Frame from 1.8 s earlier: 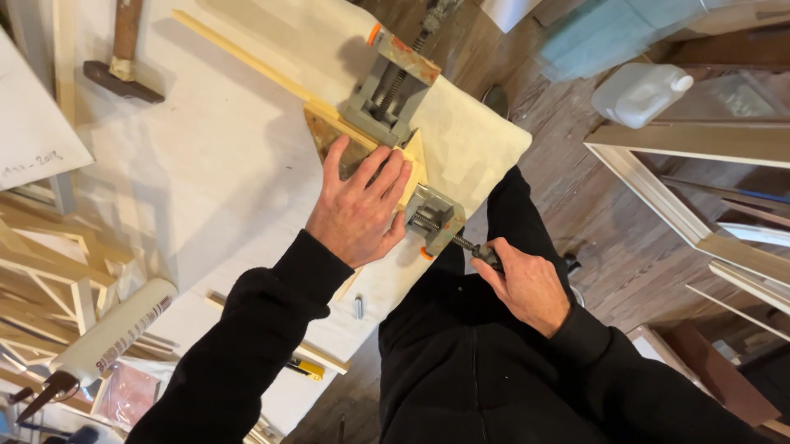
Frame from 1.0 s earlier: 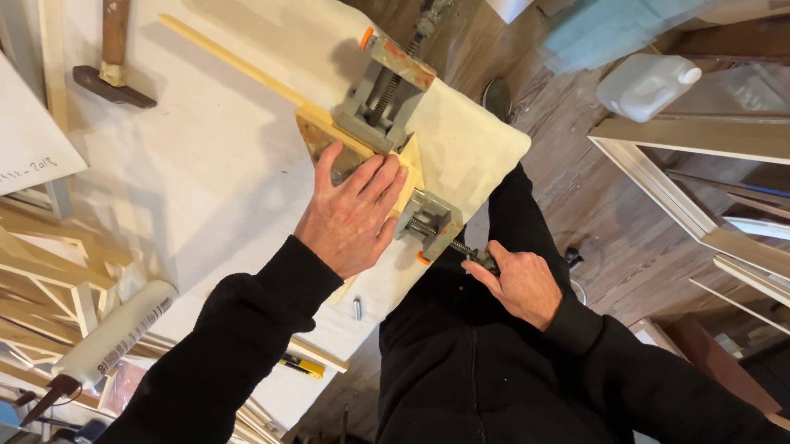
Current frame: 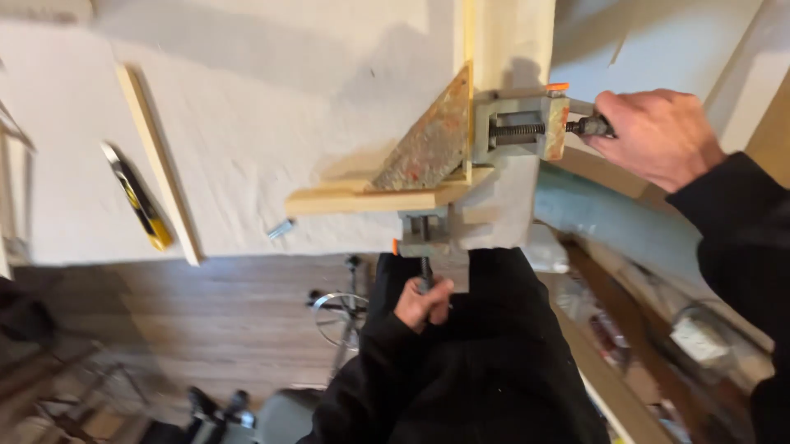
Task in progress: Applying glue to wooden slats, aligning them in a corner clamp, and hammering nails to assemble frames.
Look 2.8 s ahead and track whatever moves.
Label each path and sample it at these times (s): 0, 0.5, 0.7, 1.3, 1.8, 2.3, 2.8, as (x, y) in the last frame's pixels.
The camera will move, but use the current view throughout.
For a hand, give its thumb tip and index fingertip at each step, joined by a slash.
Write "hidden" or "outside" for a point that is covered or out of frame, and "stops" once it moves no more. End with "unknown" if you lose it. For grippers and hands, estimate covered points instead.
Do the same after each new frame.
small gray strip of nails: (280, 228) (280, 228) (280, 228) (341, 290) (343, 308) (346, 326) (348, 344)
black clamp screw handle: (426, 286) (445, 280) (436, 286) (366, 361) hidden hidden hidden
black clamp screw handle: (601, 126) (610, 124) (618, 126) (619, 106) stops
left hand: (456, 294)/(446, 306) (459, 273)/(457, 279) (456, 277)/(432, 262) (326, 297)/(320, 286) (330, 358)/(336, 345) (328, 369)/(332, 359) (339, 353)/(345, 349)
right hand: (587, 138)/(620, 122) (603, 138)/(628, 130) (597, 143)/(623, 125) (357, 329)/(330, 303) (336, 361)/(314, 356) (343, 366)/(326, 360) (352, 358)/(349, 346)

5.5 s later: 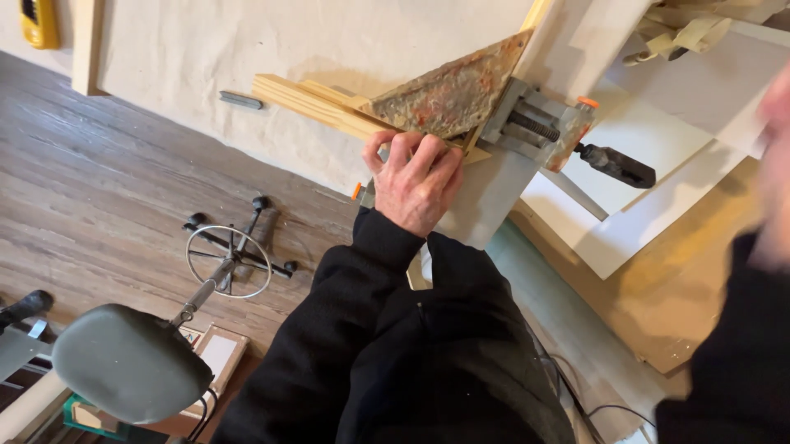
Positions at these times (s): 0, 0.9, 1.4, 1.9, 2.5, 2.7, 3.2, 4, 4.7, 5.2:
wooden-handled hammer: hidden (507, 239) (509, 237) (513, 236) (560, 258) (620, 261) (517, 230) (520, 221) (532, 225) (789, 48)
left hand: (456, 165)/(454, 157) (451, 170)/(448, 160) (451, 170)/(447, 158) (448, 167)/(446, 159) (443, 161)/(451, 83) (448, 146)/(456, 71) (451, 164)/(470, 80) (447, 160)/(469, 82) (445, 160)/(469, 81) (449, 215)/(458, 163)

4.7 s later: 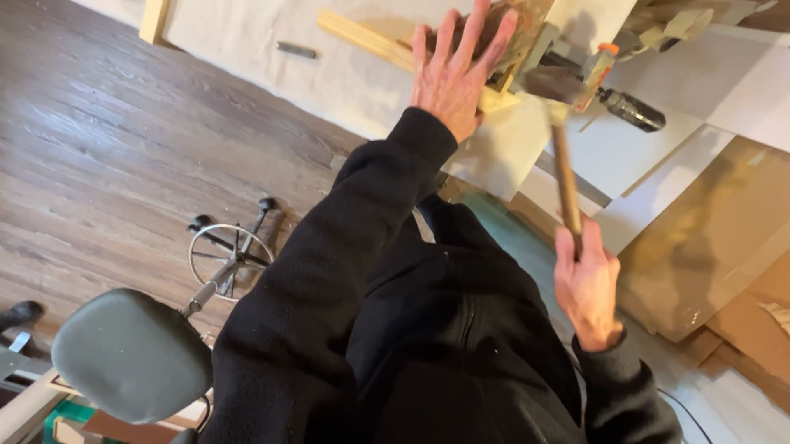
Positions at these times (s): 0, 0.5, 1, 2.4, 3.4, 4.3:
wooden-handled hammer: (563, 160) outside hidden hidden hidden hidden
black clamp screw handle: hidden hidden (433, 184) (409, 199) (407, 209) hidden
left hand: (476, 110)/(510, 13) (489, 147)/(506, 79) (451, 199)/(418, 180) (424, 211)/(397, 202) (418, 220)/(393, 210) (454, 96)/(425, 17)
right hand: (562, 227)/(568, 211) (766, 63)/(784, 45) unknown

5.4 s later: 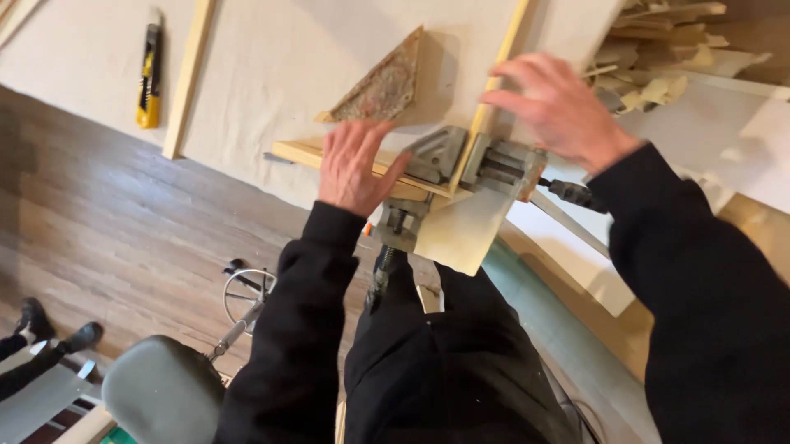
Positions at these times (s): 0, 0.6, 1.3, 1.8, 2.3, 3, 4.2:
yellow and black utility knife: (151, 70) (151, 70) (151, 70) (151, 70) (151, 70) (136, 124) (458, 250)
L-shaped pair of wooden slats: (488, 99) (454, 136) (76, 173) (15, 236) (154, 74) (186, 67) (145, 40)
left hand: (400, 143)/(381, 106) (358, 184)/(332, 119) outside (58, 238)/(12, 213) (157, 157)/(140, 149) (175, 157)/(154, 142) (408, 204)/(423, 182)
right hand: (518, 98)/(494, 94) (495, 90)/(476, 68) (83, 203)/(73, 145) outside (223, 217)/(236, 211) (140, 127)/(124, 110) (451, 221)/(460, 206)

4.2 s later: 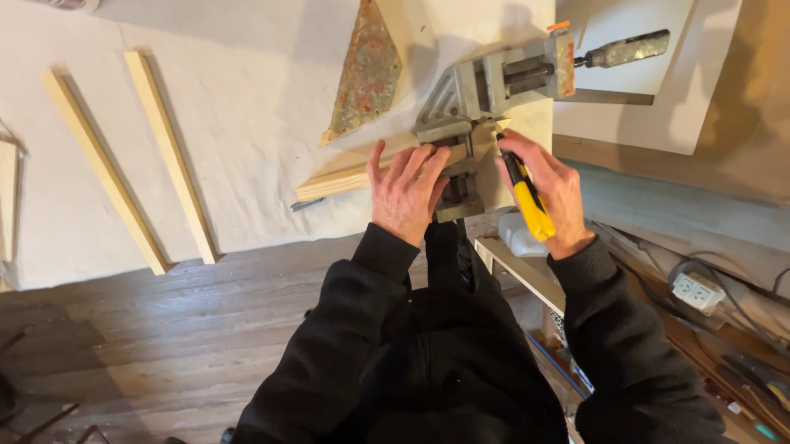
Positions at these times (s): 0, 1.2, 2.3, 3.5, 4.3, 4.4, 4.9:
yellow and black utility knife: (525, 191) (529, 193) (533, 190) (176, 266) (85, 269) stops
white glue bottle with brown nozzle: (68, 4) (68, 4) (68, 4) (68, 4) (68, 4) (68, 4) (16, 24)
L-shaped pair of wooden slats: (106, 173) (106, 173) (106, 173) (106, 173) (110, 194) (121, 188) (132, 256)
left hand: (442, 179)/(446, 148) (441, 186)/(444, 154) (436, 185)/(437, 153) (257, 332)/(279, 345) (158, 210)/(95, 193) (163, 201)/(98, 181) (151, 274)/(116, 250)
right hand: (500, 168)/(501, 147) (503, 182)/(497, 158) (499, 182)/(493, 155) (218, 280)/(174, 249) (44, 4)/outside outside outside

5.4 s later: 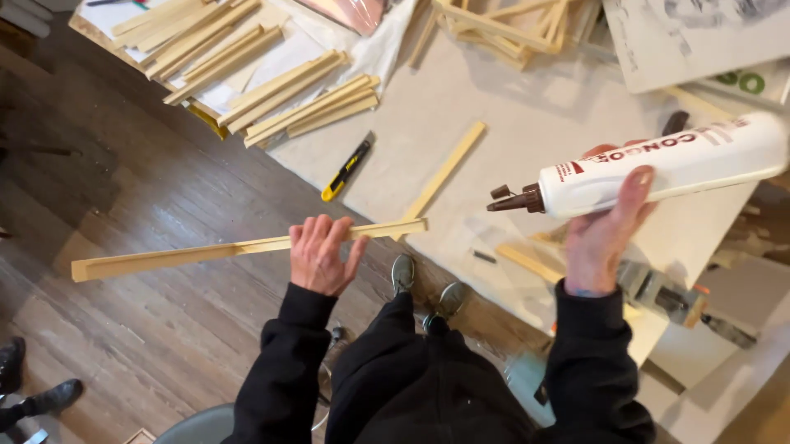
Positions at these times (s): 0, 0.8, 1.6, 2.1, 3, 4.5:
white glue bottle with brown nozzle: (654, 166) (662, 241) (518, 176) (507, 185) (505, 180) (710, 244)
L-shaped pair of wooden slats: (272, 244) (293, 265) (411, 264) (410, 262) (411, 263) (355, 270)
left hand: (357, 233)/(347, 224) (425, 266)/(396, 256) (520, 283)/(490, 275) (519, 284)/(491, 276) (520, 286)/(492, 277) (472, 285)/(441, 275)
right hand: (646, 174)/(642, 151) (699, 260)/(703, 209) (531, 193)/(555, 138) (519, 204)/(539, 147) (522, 200)/(535, 138) (727, 248)/(743, 216)

